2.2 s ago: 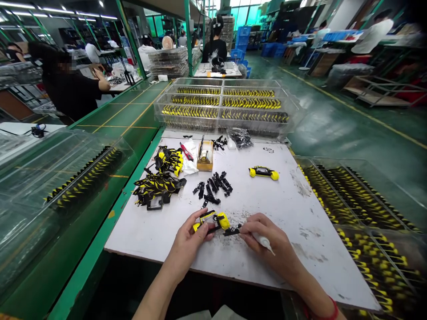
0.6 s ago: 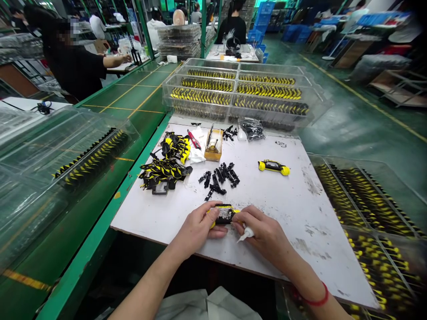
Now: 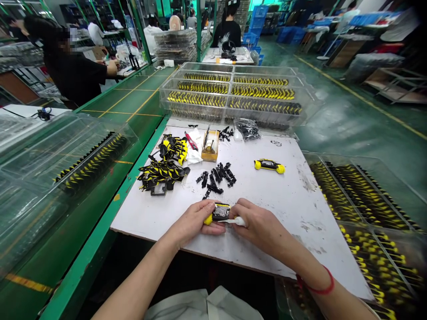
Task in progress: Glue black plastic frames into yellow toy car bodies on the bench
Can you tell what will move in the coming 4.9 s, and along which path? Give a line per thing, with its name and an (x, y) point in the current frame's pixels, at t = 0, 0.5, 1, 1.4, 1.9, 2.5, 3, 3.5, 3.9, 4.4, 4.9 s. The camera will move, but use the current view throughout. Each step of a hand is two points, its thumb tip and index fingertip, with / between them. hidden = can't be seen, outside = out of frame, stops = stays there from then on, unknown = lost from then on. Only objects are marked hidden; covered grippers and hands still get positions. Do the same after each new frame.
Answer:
yellow and black toy car body: (220, 212) (219, 209) (221, 208) (223, 208) (223, 209) (223, 209) (223, 206) (228, 205) (232, 211) (232, 222) (222, 218)
white glue bottle: (237, 220) (233, 218) (250, 211) (249, 210) (248, 212) (248, 211) (250, 209) (253, 208) (254, 209) (253, 206) (234, 200)
black plastic frame piece: (221, 218) (220, 216) (223, 214) (223, 214) (223, 215) (223, 215) (223, 212) (231, 211) hidden hidden hidden
left hand: (218, 203)/(224, 205) (222, 210)/(224, 205) (224, 211)/(222, 202) (217, 206)/(216, 198) (222, 211)/(216, 200) (220, 211)/(216, 199) (216, 204)/(216, 195) (222, 218)/(226, 205) (219, 220)/(233, 208) (231, 230)/(231, 216) (223, 231)/(210, 197)
right hand: (239, 222)/(233, 221) (235, 219)/(230, 217) (236, 211)/(233, 207) (232, 213)/(234, 210) (232, 213)/(232, 211) (231, 213)/(233, 212) (231, 209)/(234, 210) (234, 208)/(238, 210) (241, 205)/(241, 217) (236, 208)/(235, 210) (223, 202)/(226, 207)

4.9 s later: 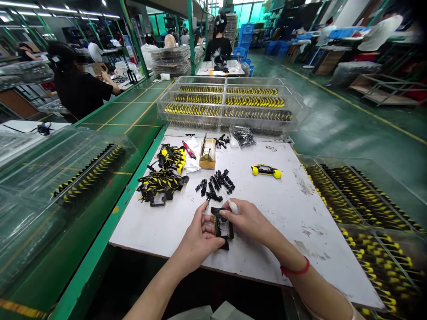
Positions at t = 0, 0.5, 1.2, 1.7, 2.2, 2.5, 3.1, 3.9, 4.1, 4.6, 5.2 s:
yellow and black toy car body: (223, 227) (212, 220) (211, 213) stops
white glue bottle: (234, 207) (225, 191) (232, 203) (225, 204) (224, 205) (226, 204) (224, 204) (234, 206) (233, 207) stops
left hand: (224, 241)/(210, 205) (213, 234)/(206, 211) (214, 226)/(204, 207) stops
right hand: (223, 211)/(226, 215) (216, 194)/(220, 190) (234, 196)/(234, 196) (227, 198)/(227, 198) (226, 198)/(227, 198) (228, 196)/(229, 197) (226, 197)/(227, 198) (233, 198)/(235, 199) (231, 199)/(233, 200) stops

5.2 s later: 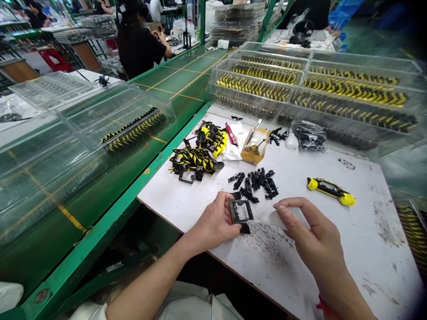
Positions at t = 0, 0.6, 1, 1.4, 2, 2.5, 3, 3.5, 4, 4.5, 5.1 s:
yellow and black toy car body: (242, 212) (241, 211) (237, 201) stops
white glue bottle: (276, 218) (303, 205) (304, 161) (280, 141) (300, 199) (290, 197) (299, 204) (294, 204) (305, 202) (348, 174) (267, 145)
thin metal pick tool: (256, 145) (256, 145) (256, 145) (261, 142) (261, 189) (254, 189) (258, 201) (254, 203) (260, 201) (286, 165) (256, 140)
left hand: (242, 228)/(236, 203) (240, 229)/(236, 203) (233, 216)/(230, 193) stops
right hand: (278, 206)/(278, 210) (313, 193)/(297, 191) (280, 157)/(285, 160) (264, 139)/(265, 140) (270, 185)/(274, 185) (263, 185)/(267, 185) (268, 195)/(272, 191) (264, 196)/(268, 193) (276, 193)/(280, 191) (306, 157)/(313, 154) (262, 142)/(261, 138)

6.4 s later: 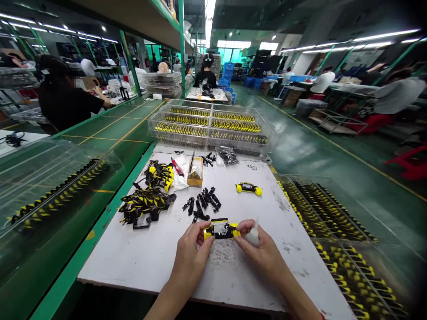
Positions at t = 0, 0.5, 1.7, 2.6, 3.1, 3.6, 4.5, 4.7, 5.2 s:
yellow and black toy car body: (221, 229) (252, 215) (251, 189) stops
yellow and black toy car body: hidden hidden hidden (149, 173) (152, 172) (166, 191) (185, 235) (170, 236) (170, 232)
white glue bottle: (253, 236) (281, 222) (276, 194) (253, 210) (238, 221) (237, 220) (228, 220) (212, 216) (214, 217)
left hand: (210, 237)/(209, 224) (242, 219)/(240, 207) (243, 191)/(236, 181) (141, 183)/(143, 176) (138, 179)/(146, 176) (166, 203)/(172, 199) (184, 237)/(177, 222) (169, 237)/(165, 225) (169, 237)/(170, 231)
right hand: (237, 235)/(240, 231) (264, 220)/(268, 218) (263, 193)/(265, 191) unknown

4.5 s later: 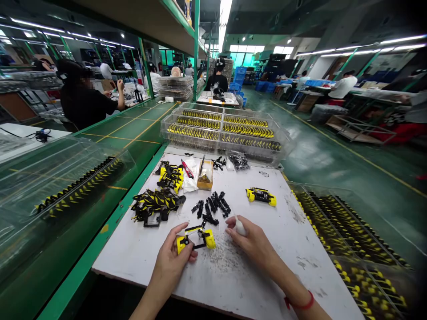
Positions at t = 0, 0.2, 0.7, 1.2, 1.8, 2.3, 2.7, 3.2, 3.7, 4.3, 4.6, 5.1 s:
yellow and black toy car body: (195, 238) (181, 237) (180, 233) (216, 239) (227, 239) (231, 243) stops
white glue bottle: (240, 227) (222, 221) (225, 223) (249, 263) (265, 268) (255, 261) (251, 261) (249, 253) (246, 253) (245, 251) stops
black plastic frame piece: (211, 220) (211, 220) (208, 223) (226, 242) (240, 251) (232, 251) stops
left hand: (195, 240)/(187, 224) (180, 239)/(176, 226) (180, 238)/(180, 233) (218, 245)/(221, 244) (225, 247)/(215, 226) (233, 264)/(225, 232) (230, 261)/(224, 230) (226, 246)/(224, 231) (225, 244)/(226, 232) stops
right hand: (229, 229)/(229, 227) (218, 223)/(216, 219) (218, 223)/(218, 225) (251, 250)/(233, 247) (256, 255)/(248, 255) (252, 251)/(244, 254) (260, 255)/(241, 253) (251, 253)/(242, 252) (248, 253)/(242, 252) (248, 250)/(242, 250) stops

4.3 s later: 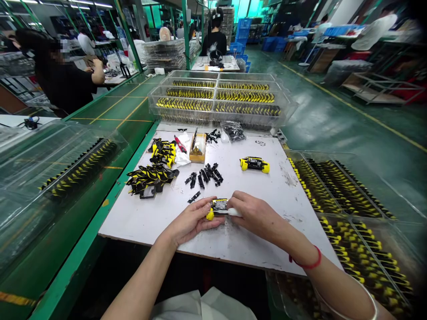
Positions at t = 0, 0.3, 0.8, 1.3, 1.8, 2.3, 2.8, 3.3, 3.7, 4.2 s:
white glue bottle: (233, 212) (233, 210) (233, 210) (233, 211) (231, 210) (248, 201) (242, 202) (243, 203) stops
left hand: (213, 205)/(218, 197) (212, 205)/(217, 198) (211, 206)/(216, 198) (212, 205)/(217, 198) (212, 205)/(216, 198) (218, 207)/(216, 198) (217, 208)/(215, 198) (220, 209)/(216, 199) (221, 211)/(215, 198) (216, 207)/(211, 196)
right hand: (236, 211)/(230, 211) (234, 212)/(231, 212) (233, 211)/(230, 210) (233, 212)/(232, 212) (231, 212)/(230, 211) (235, 203)/(231, 200) stops

